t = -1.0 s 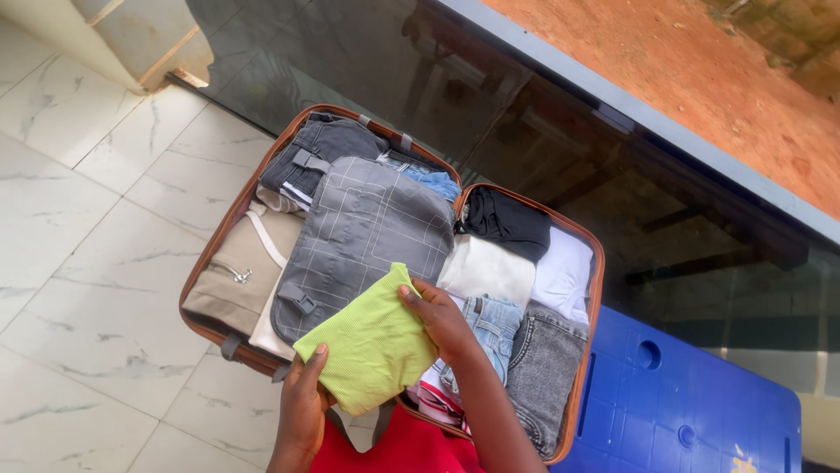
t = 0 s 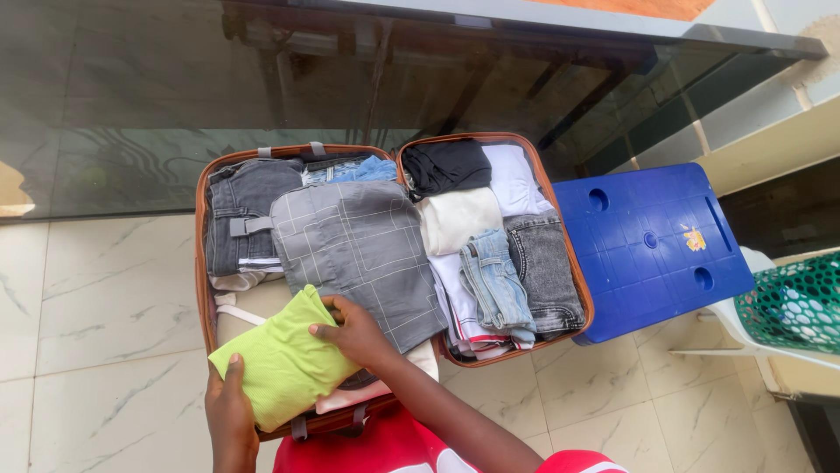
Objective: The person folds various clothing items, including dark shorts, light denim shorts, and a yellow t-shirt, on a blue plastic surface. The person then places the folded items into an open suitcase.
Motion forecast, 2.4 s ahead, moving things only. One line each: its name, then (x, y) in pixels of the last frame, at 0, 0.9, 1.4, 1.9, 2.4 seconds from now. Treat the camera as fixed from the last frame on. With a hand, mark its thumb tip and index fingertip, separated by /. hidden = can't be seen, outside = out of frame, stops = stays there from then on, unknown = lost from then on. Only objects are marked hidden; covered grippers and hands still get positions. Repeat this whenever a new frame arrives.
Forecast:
folded yellow-green t-shirt: (285, 357) (521, 251) (522, 172) (526, 162) (518, 170)
left hand: (234, 355)/(235, 345) (489, 255)/(486, 250) (512, 202)/(509, 199) (528, 194)/(507, 192) (535, 151)/(520, 137)
right hand: (311, 326)/(311, 303) (554, 223)/(543, 214) (523, 139)/(515, 131) (521, 135)/(518, 120) (506, 165)/(512, 143)

